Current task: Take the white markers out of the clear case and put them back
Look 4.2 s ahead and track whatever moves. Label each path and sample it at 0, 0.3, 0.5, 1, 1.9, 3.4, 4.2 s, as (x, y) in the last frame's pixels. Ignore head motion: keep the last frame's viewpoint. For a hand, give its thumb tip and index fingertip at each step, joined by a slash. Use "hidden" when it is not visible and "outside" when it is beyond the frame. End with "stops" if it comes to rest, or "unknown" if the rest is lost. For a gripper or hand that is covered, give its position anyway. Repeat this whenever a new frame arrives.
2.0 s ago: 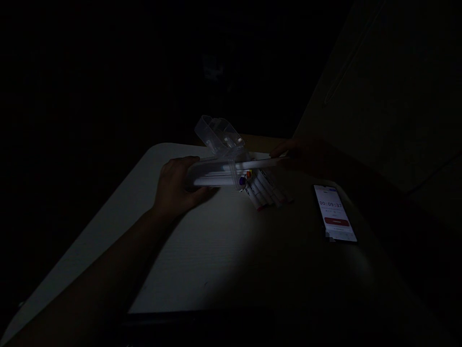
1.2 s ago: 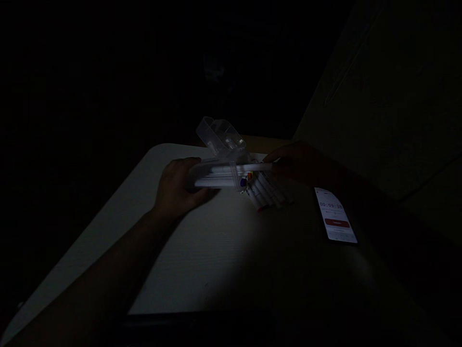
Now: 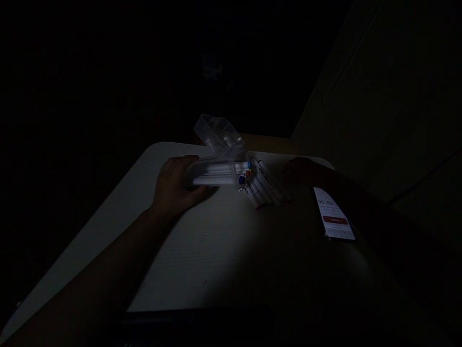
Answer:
white marker with dark blue cap: (273, 179) (273, 179) (273, 179) (281, 166) (307, 125) (251, 167) (236, 168)
right hand: (280, 176)/(280, 173) (281, 183)/(280, 179) (279, 187)/(279, 184) unknown

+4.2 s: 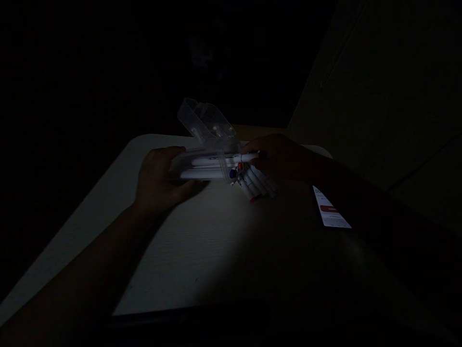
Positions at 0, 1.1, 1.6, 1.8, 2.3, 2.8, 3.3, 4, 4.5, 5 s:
white marker with dark blue cap: (226, 159) (213, 159) (213, 159) (213, 159) (213, 159) (213, 159) (213, 159) (213, 159) hidden hidden
white marker with green cap: hidden (263, 170) (263, 170) (263, 168) (264, 167) (276, 139) (293, 107) (280, 113) (262, 128) (234, 155)
right hand: (254, 161)/(240, 158) (261, 165)/(258, 165) (269, 179)/(270, 176) (268, 182)/(270, 178) (268, 183)/(270, 179) (289, 136)/(287, 138) (313, 92)/(307, 81) (308, 85)/(296, 65) (281, 112)/(273, 103) (263, 150)/(252, 147)

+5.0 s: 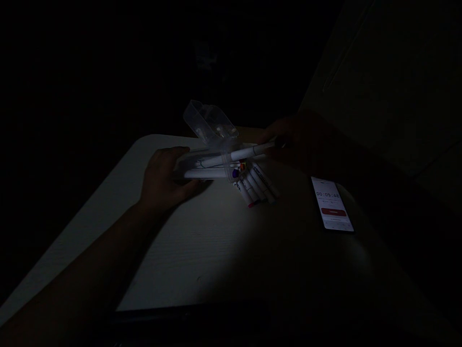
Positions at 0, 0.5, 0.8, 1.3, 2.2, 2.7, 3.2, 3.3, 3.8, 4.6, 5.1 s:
white marker with green cap: (238, 155) (225, 161) (222, 161) (214, 162) (214, 162) (214, 162) (214, 162) (214, 162) hidden hidden hidden
white marker with pink-purple cap: (266, 179) (266, 179) (266, 179) (266, 179) (266, 177) (277, 160) (280, 125) (281, 110) (235, 158) (223, 162) (210, 166)
right hand: (266, 151)/(255, 148) (254, 163)/(242, 159) (256, 162)/(245, 158) (263, 168)/(261, 169) (272, 188)/(272, 182) (289, 161)/(290, 165) unknown

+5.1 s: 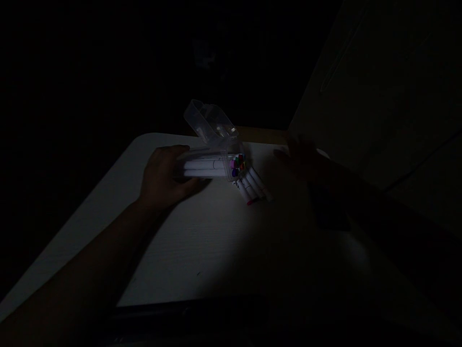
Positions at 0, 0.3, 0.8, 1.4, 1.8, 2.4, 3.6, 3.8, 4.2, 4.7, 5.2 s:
white marker with sky blue cap: (260, 183) (260, 183) (260, 183) (259, 180) (262, 176) hidden (255, 146) (251, 148) (239, 152) (233, 152) (226, 152)
right hand: (278, 158)/(276, 149) (292, 173)/(286, 162) (273, 173)/(273, 171) (257, 190)/(257, 184) (266, 185)/(265, 179) unknown

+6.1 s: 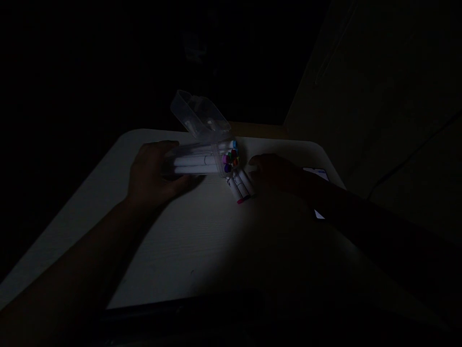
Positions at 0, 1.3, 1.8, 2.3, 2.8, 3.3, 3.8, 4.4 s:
white marker with bright green cap: (247, 182) (265, 148) (267, 154) (274, 115) (265, 106) (247, 131) (221, 149) (204, 151)
right hand: (251, 173)/(250, 169) (276, 136)/(271, 131) (280, 130)/(271, 124) (300, 58)/(292, 64) (297, 58)/(287, 63) (269, 120)/(264, 117) (247, 146)/(242, 146) (248, 173)/(247, 172)

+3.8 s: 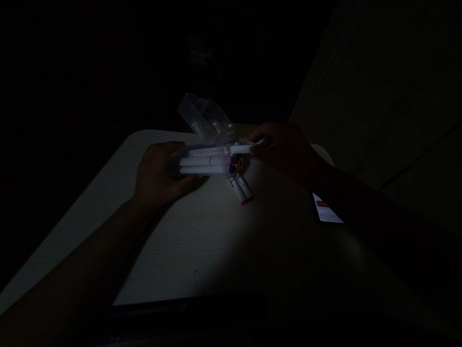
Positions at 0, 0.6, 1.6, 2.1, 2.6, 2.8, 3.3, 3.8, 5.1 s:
white marker with bright green cap: (226, 150) (209, 151) (209, 151) (209, 151) (209, 151) (209, 151) (209, 151) (209, 151) hidden
white marker with dark purple cap: (245, 187) (245, 187) (254, 170) (264, 154) (261, 151) (267, 152) (272, 105) (271, 96) (209, 151)
right hand: (252, 147)/(247, 147) (252, 174)/(251, 173) (261, 175)/(257, 166) (270, 154)/(267, 143) (274, 135)/(268, 128) (277, 127)/(271, 122) (304, 50)/(296, 50) (315, 31)/(294, 42) (250, 147)/(245, 147)

